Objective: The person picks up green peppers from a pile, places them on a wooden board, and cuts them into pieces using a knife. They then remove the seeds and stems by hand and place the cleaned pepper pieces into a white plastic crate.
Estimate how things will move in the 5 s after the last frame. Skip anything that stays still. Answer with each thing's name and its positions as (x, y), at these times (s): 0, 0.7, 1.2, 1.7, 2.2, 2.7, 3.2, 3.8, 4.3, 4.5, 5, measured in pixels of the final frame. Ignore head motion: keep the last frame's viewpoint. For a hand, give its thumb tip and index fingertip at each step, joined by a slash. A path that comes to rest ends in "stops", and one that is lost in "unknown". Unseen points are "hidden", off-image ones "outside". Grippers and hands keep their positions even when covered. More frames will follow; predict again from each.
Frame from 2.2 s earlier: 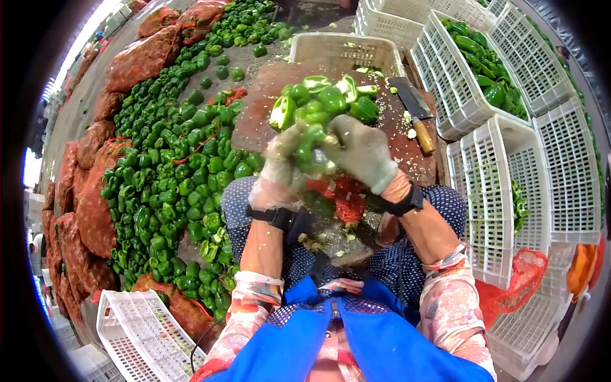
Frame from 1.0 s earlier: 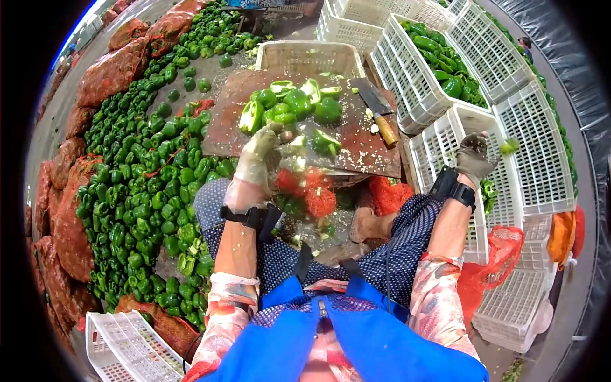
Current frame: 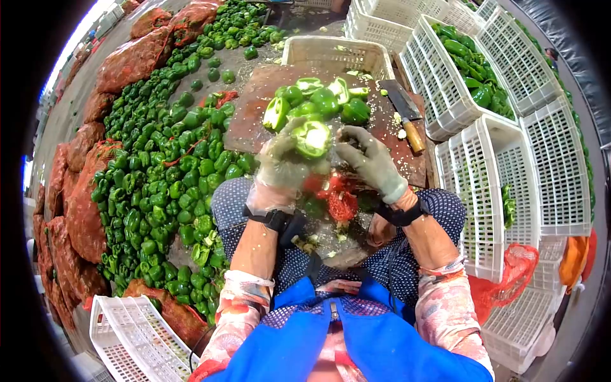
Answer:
green pepper half: (311, 138) (324, 150) (311, 149) (313, 150) (315, 140) (313, 134) (294, 149) (321, 129) (349, 132) (485, 106) hidden
left hand: (299, 133)/(309, 118) (310, 132)/(319, 130) (301, 126)/(313, 128) (303, 132)/(312, 128) (306, 136)/(309, 125) (302, 130)/(302, 122) (306, 158)/(297, 127) (291, 125)/(299, 112) (328, 151)/(325, 120) (295, 134)/(298, 114) (294, 135)/(299, 121)
right hand: (336, 151)/(339, 134) (320, 159)/(327, 132) (316, 143)/(311, 140) (325, 137)/(310, 140) (312, 154)/(324, 138) (308, 143)/(320, 130) (364, 133)/(350, 129) (347, 126)/(347, 109) (365, 125)/(363, 113) (458, 122)/(459, 113) (354, 109)/(363, 93)

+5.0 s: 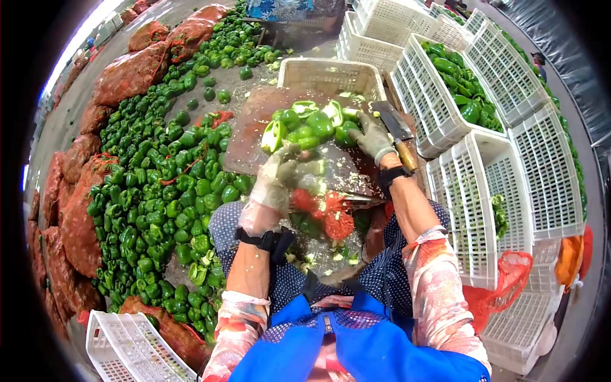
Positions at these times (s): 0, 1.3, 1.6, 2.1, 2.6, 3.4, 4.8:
green pepper half: (347, 134) (319, 160) (305, 163) (322, 166) (317, 171) (308, 168) (331, 165)
left hand: (294, 160)/(297, 146) (312, 149)/(321, 147) (303, 149)/(316, 150) (312, 148)/(318, 144) (311, 152)/(325, 158) (297, 149)/(307, 146) (307, 172)/(313, 153)
right hand: (349, 132)/(357, 116) (343, 154)/(342, 150) (334, 167)/(331, 157) (327, 169)/(332, 140) (329, 161)/(324, 153) (316, 173)/(316, 167) (343, 155)/(337, 153)

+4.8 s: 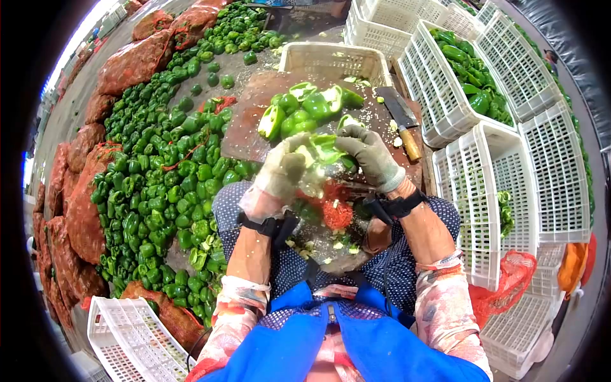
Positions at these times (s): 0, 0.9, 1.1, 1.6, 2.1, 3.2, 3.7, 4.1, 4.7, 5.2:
green pepper half: (327, 151) (314, 161) (311, 164) (494, 11) hidden hidden hidden hidden hidden hidden
green pepper half with core: (349, 124) (349, 124) (349, 124) (349, 124) (349, 131) (304, 158) (303, 159) (307, 148) (292, 155) (297, 167)
left hand: (300, 158)/(309, 139) (313, 163)/(318, 152) (310, 171)/(311, 154) (267, 138)/(282, 134) (278, 145)/(286, 120) (290, 141)/(297, 138) (295, 146)/(298, 138) (305, 143)/(303, 132) (276, 137)/(285, 132) (267, 142)/(289, 139)
right hand: (339, 140)/(334, 139) (322, 154)/(318, 152) (314, 155)/(307, 152) (449, 30)/(456, 15) (353, 136)/(353, 117) (311, 164)/(296, 143) (308, 166)/(300, 145) (308, 152)/(307, 135) (301, 160)/(301, 133) (315, 171)/(305, 141)

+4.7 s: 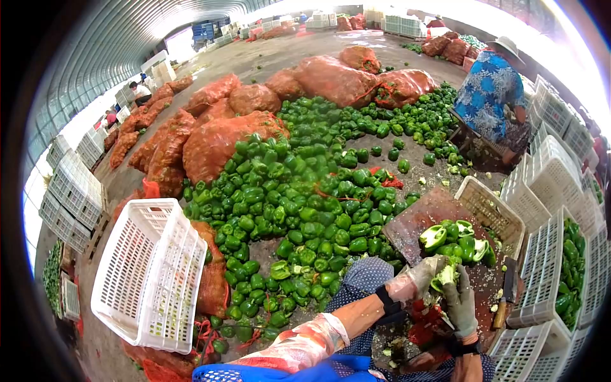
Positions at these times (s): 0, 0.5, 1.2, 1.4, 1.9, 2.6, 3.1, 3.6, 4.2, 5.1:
green pepper half with core: (444, 278) (445, 290) (451, 270) (448, 277) (446, 289) (463, 289) (451, 284) (449, 298) (436, 287) (459, 294)
left hand: (446, 260)/(451, 260) (450, 265)/(459, 271) (456, 275)/(456, 273) (454, 273)/(454, 276) (449, 298)/(455, 286) (452, 284)/(457, 276) (451, 288)/(452, 275) (457, 294)/(457, 282) (443, 276)/(446, 278) (451, 269)/(457, 271)
right hand: (448, 286)/(457, 266) (449, 298)/(455, 273) (448, 293)/(459, 268) (440, 297)/(458, 267) (444, 305)/(453, 274) (459, 289)/(471, 271) (443, 295)/(456, 274) (440, 298)/(452, 270) (460, 290)/(461, 272) (456, 294)/(458, 285)

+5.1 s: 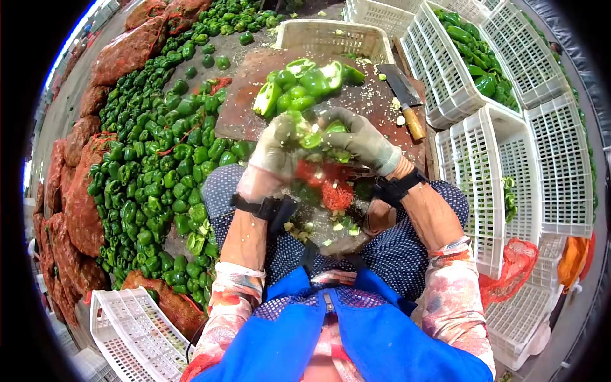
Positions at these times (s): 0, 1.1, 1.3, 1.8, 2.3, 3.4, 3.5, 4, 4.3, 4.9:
green pepper half: (352, 74) (349, 73) (355, 70) (302, 108) (314, 106) (287, 105) (288, 108) (287, 118) (290, 118) (296, 124)
left hand: (289, 117)/(305, 112) (305, 106)/(303, 96) (300, 100)/(304, 95) (281, 104)/(307, 99) (300, 116)/(303, 104) (293, 125)/(277, 91) (304, 135)/(281, 94) (280, 116)/(290, 101) (306, 144)/(296, 107) (294, 137)/(297, 115)
right hand: (324, 137)/(321, 126) (348, 74)/(351, 57) (349, 79)/(355, 69) (322, 117)/(318, 94) (319, 102)/(314, 91) (311, 114)/(305, 105) (311, 116)/(304, 106) (293, 125)/(289, 109) (292, 131)/(287, 115) (292, 134)/(285, 112)

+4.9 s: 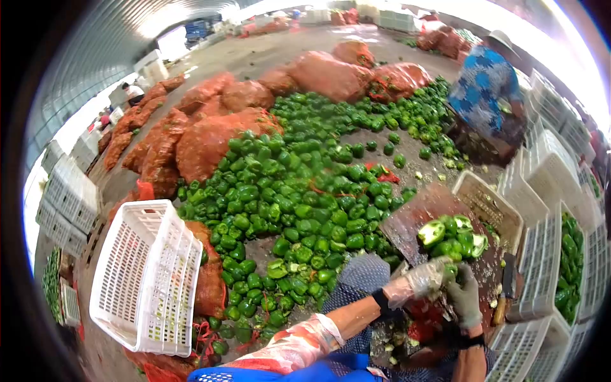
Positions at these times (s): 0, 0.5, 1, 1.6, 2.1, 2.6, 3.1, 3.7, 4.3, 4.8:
green pepper half: (449, 272) (442, 265) (560, 325) hidden hidden hidden hidden hidden hidden hidden
green pepper half: (478, 245) (478, 245) (478, 245) (478, 245) (447, 276) (453, 277) (451, 286) (456, 274) (528, 297) hidden
left hand: (438, 277)/(449, 264) (445, 243)/(455, 251) (455, 258)/(459, 254) (451, 257)/(455, 255) (448, 243)/(461, 255) (462, 258)/(469, 259) (459, 269)/(461, 269) (459, 258)/(467, 259) (459, 258)/(468, 258) (446, 245)/(457, 247)
right hand: (444, 278)/(449, 260) (453, 284)/(461, 267) (562, 326)/(557, 323) (483, 243)/(487, 244) (479, 268)/(480, 262) (450, 283)/(453, 268) (446, 292)/(446, 274) (441, 287)/(454, 270) (531, 308)/(533, 296) (479, 256)/(489, 240)

